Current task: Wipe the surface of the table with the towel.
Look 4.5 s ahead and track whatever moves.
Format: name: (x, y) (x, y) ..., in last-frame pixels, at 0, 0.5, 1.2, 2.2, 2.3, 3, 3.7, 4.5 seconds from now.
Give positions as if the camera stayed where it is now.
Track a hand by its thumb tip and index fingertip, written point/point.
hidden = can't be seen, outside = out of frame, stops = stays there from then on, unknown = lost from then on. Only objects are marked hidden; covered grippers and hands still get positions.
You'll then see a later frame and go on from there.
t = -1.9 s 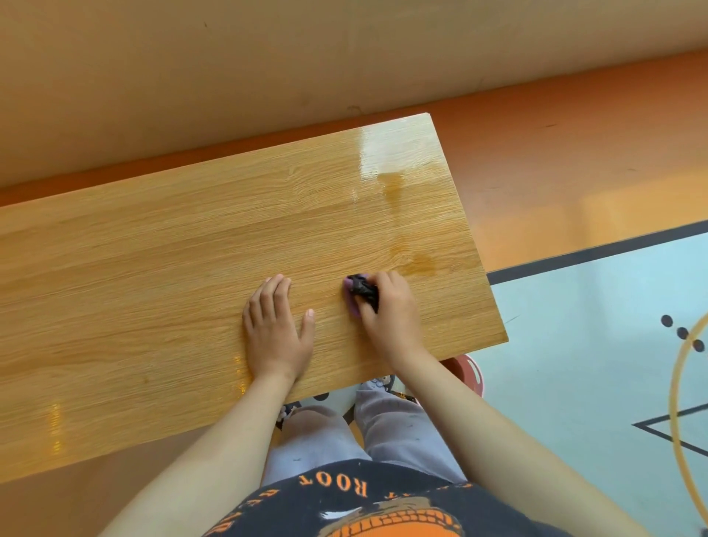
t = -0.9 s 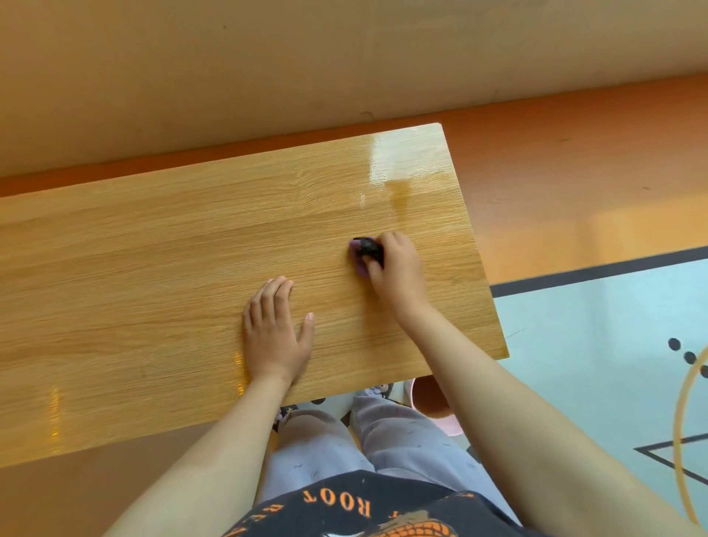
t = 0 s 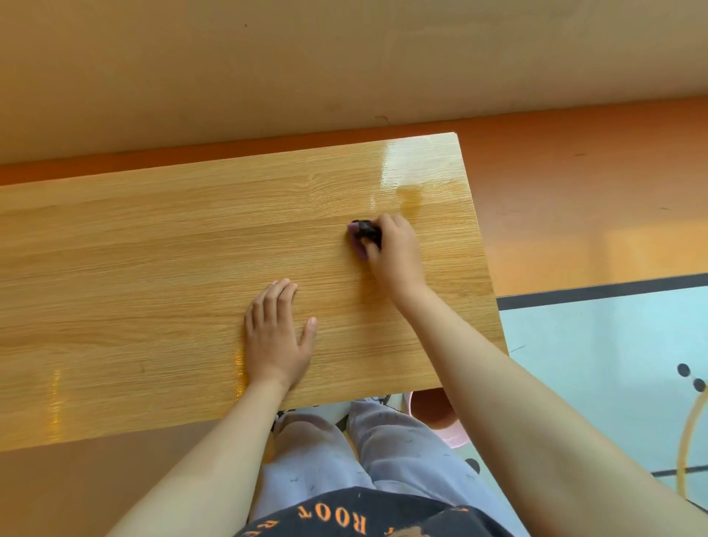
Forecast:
purple and black towel: (363, 235) (465, 209) (471, 184) (451, 156) (430, 155) (454, 132) (498, 300) (330, 354)
left hand: (310, 318)/(291, 289) (310, 319)/(292, 289) (311, 319)/(291, 290) (310, 318)/(292, 289) (311, 319)/(293, 289) (311, 318)/(292, 288) (311, 319)/(292, 290) (132, 429)/(126, 399)
right hand: (371, 239)/(376, 233) (468, 211)/(478, 209) (477, 188)/(484, 183) (460, 157)/(467, 152) (438, 154)/(445, 150) (459, 134)/(461, 125) (500, 304)/(498, 291) (329, 357)/(336, 359)

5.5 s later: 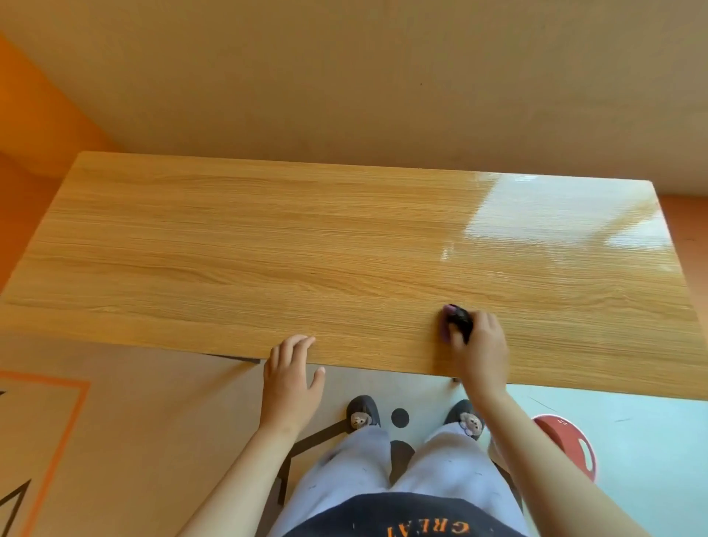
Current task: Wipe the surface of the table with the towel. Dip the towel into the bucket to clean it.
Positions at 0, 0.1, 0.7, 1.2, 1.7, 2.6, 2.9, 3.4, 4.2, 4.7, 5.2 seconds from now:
purple and black towel: (457, 321) (407, 319) (456, 310) (698, 344) outside outside outside outside outside (567, 461) (519, 426)
left hand: (319, 370)/(313, 340) (317, 364)/(313, 337) (395, 325)/(402, 286) (672, 334)/(677, 314) outside outside outside outside outside (555, 445)/(559, 444) (512, 420)/(506, 415)
right hand: (457, 330)/(464, 327) (409, 328)/(415, 321) (457, 312)/(450, 303) outside/(669, 328) outside outside outside outside outside (579, 471)/(586, 474) (535, 437)/(540, 434)

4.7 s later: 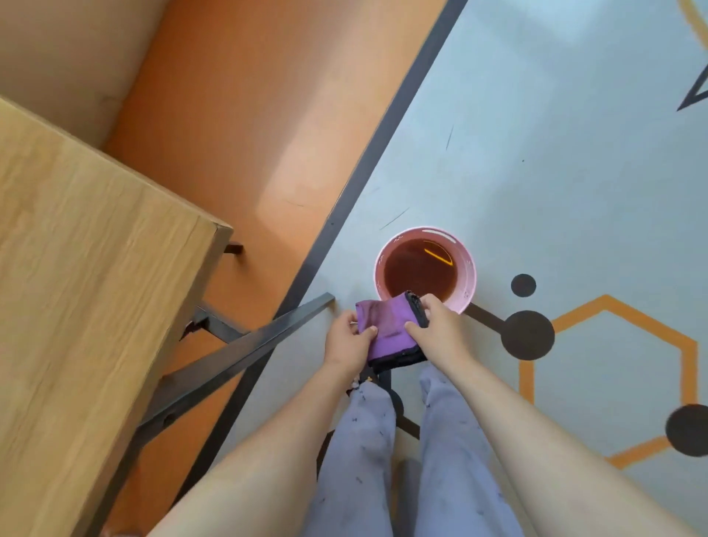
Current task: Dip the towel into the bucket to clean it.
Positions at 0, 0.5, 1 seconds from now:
purple and black towel: (392, 329) (373, 301) (386, 306)
left hand: (372, 326)/(372, 322) (365, 304)/(360, 303) (385, 323)/(370, 308)
right hand: (407, 323)/(414, 316) (388, 295)/(391, 282) (416, 305)/(406, 294)

